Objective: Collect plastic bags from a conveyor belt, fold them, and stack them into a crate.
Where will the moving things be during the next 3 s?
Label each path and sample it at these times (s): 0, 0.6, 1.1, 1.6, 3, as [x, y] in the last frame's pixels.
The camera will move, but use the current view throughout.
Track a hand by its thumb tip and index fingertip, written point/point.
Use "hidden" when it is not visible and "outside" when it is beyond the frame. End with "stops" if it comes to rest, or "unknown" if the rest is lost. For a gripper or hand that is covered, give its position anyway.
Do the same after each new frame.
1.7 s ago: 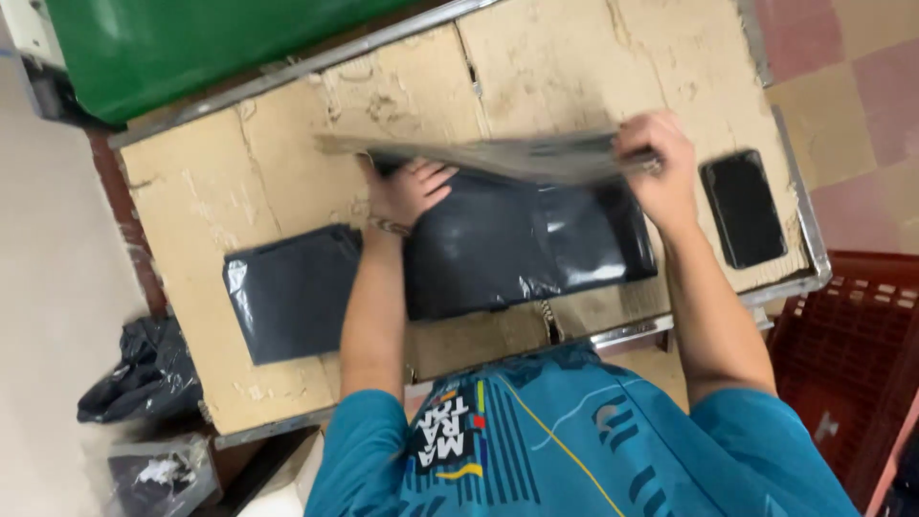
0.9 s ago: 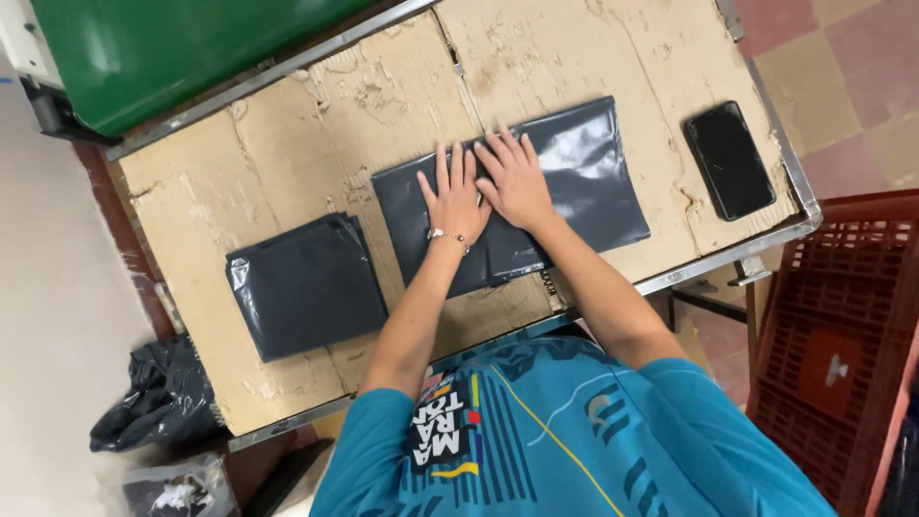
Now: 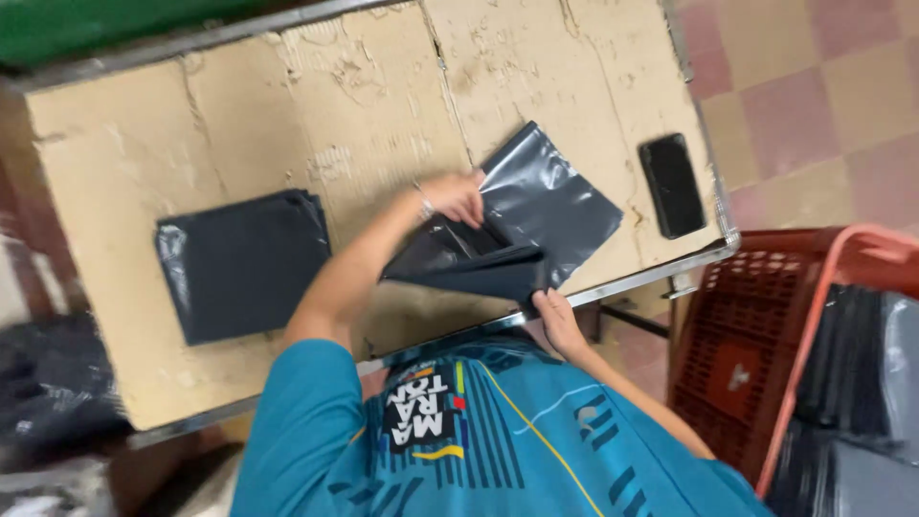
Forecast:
dark grey plastic bag: [524, 230] [547, 207] [356, 264] [255, 259] outside
left hand: [483, 183]/[483, 215] [501, 184]/[487, 165] [292, 300]/[257, 293] [197, 289]/[173, 300] [744, 485]/[772, 456]
right hand: [536, 295]/[524, 299] [571, 257]/[566, 260] [405, 258]/[421, 260] [319, 257]/[327, 240] outside

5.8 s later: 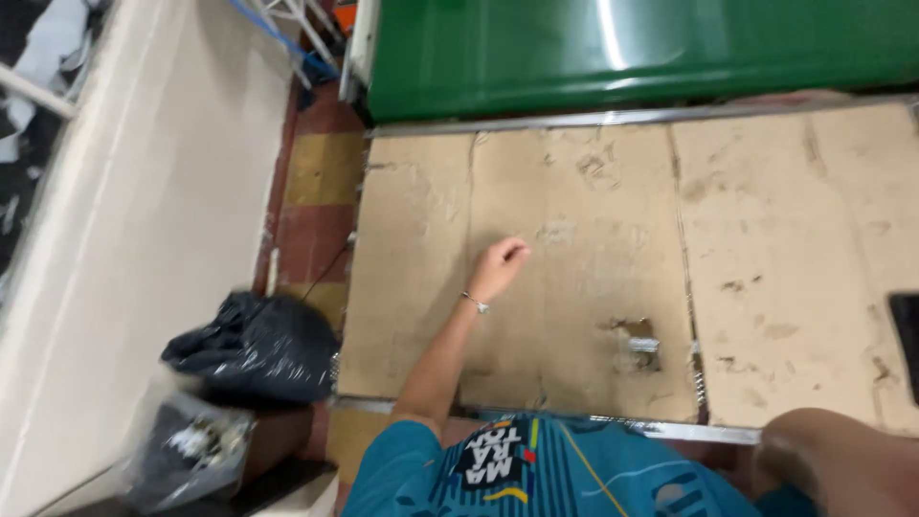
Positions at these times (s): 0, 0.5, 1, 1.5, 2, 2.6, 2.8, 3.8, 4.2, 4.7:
dark grey plastic bag: hidden outside [483, 34] [472, 227] [488, 263] [488, 245] [483, 240] [496, 227] [479, 253] [475, 289]
dark grey plastic bag: hidden outside [744, 4] [750, 151] stops
left hand: [526, 252]/[527, 249] [479, 134]/[481, 143] [450, 150]/[449, 168] [396, 370]/[411, 340] [405, 224]/[385, 197] [409, 347]/[402, 354] [458, 296]/[439, 278] [447, 234]/[462, 223] [360, 235]/[419, 230] [368, 238]/[406, 240]

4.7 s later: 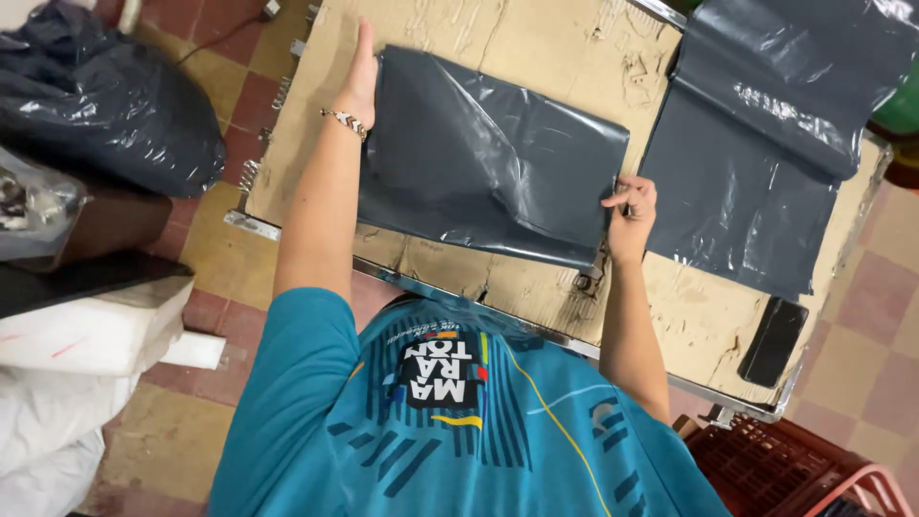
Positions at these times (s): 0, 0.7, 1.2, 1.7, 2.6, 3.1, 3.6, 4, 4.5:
dark grey plastic bag: [491, 161] [495, 171] [517, 216] [561, 218] [511, 191] stops
dark grey plastic bag: [768, 136] [768, 136] [768, 136] [768, 136] [795, 130] [827, 281] [783, 302] [676, 189] [683, 186]
left hand: [368, 23]/[409, 53] [416, 217]/[413, 174] [491, 286]/[468, 275] [505, 167]/[493, 166] [667, 205]/[680, 207] [803, 410]/[795, 403] [756, 280]/[773, 269] [634, 117]/[635, 103] [711, 175]/[726, 145]
right hand: [616, 200]/[604, 206] [593, 236]/[589, 221] [472, 295]/[468, 271] [579, 265]/[562, 267] [677, 282]/[676, 277] [846, 428]/[843, 414] outside [821, 167]/[833, 166] [784, 149]/[818, 156]

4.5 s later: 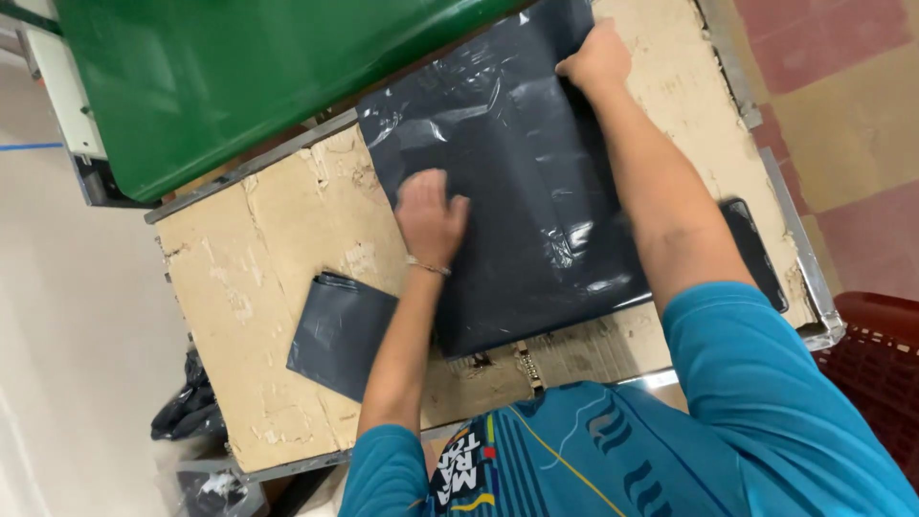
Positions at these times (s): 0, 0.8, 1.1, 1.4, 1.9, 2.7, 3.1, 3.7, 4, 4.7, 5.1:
dark grey plastic bag: [510, 180] [533, 256] [536, 260] [533, 258] [564, 297] [641, 274] [603, 386] [390, 332] [373, 353] [389, 410] [621, 471]
left hand: [464, 199]/[443, 176] [391, 221]/[433, 210] [420, 255]/[396, 248] [496, 356]/[475, 335] [570, 359]/[559, 353] [600, 240]/[586, 218] [452, 434]/[440, 424] [315, 328]/[303, 329] [322, 330]/[293, 313] [371, 411]/[366, 408] outside/[572, 473]
right hand: [556, 70]/[598, 37] [642, 233]/[642, 237] [656, 258]/[646, 255] [601, 311]/[588, 284] [554, 404]/[544, 371] [647, 348]/[633, 342] [561, 380]/[561, 369] [407, 381]/[420, 371] [354, 447]/[357, 402] [382, 464]/[403, 390] outside

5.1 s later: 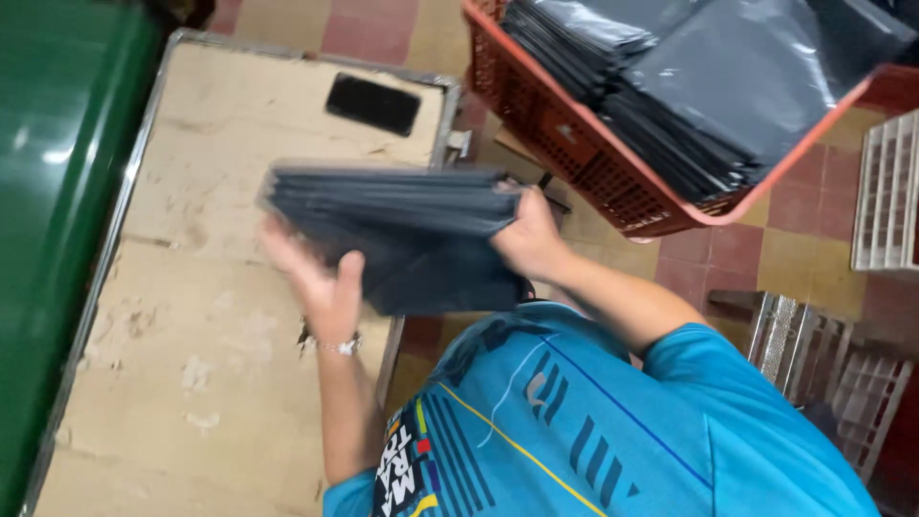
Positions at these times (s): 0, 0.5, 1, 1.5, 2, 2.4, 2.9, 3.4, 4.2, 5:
dark grey plastic bag: [402, 234] [803, 36] [789, 66] [774, 81] [762, 90] [742, 89] stops
left hand: [364, 248]/[274, 222] [661, 55]/[654, 54] [758, 156]/[784, 63] [769, 158]/[779, 73] [751, 152]/[757, 91] [652, 207]/[661, 168] [389, 364]/[378, 352] [345, 486]/[345, 480] [260, 437]/[261, 442] [268, 425]/[266, 442]
right hand: [463, 218]/[459, 207] outside outside [788, 6]/outside [787, 9]/outside outside [491, 257]/[473, 239] [324, 315]/[312, 283] [300, 301]/[282, 262] [298, 297]/[279, 260]

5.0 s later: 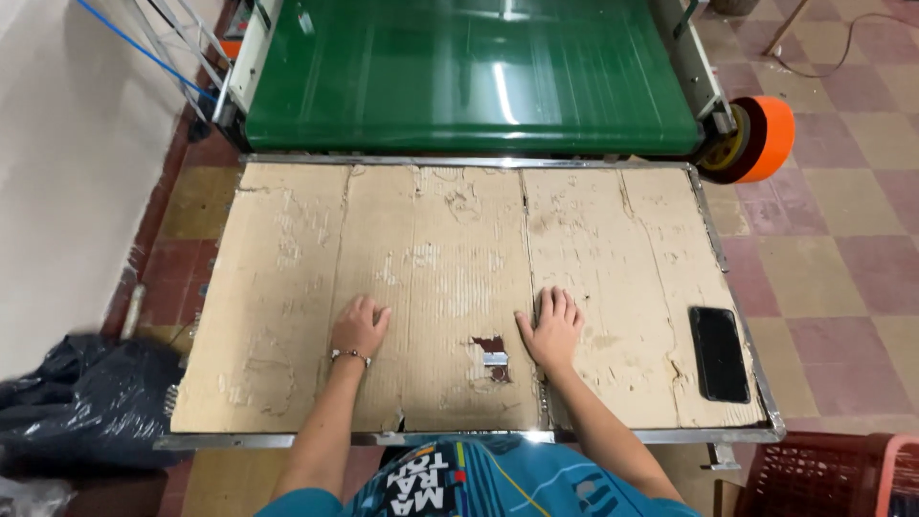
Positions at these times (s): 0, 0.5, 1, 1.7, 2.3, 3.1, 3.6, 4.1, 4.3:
right hand: [516, 314]/[544, 289] [514, 315]/[542, 289] [694, 344]/[755, 338] [693, 369]/[768, 357] [690, 383]/[755, 375] [749, 380]/[738, 364] [735, 387]/[716, 353] [738, 393]/[718, 369] [741, 404]/[727, 379]

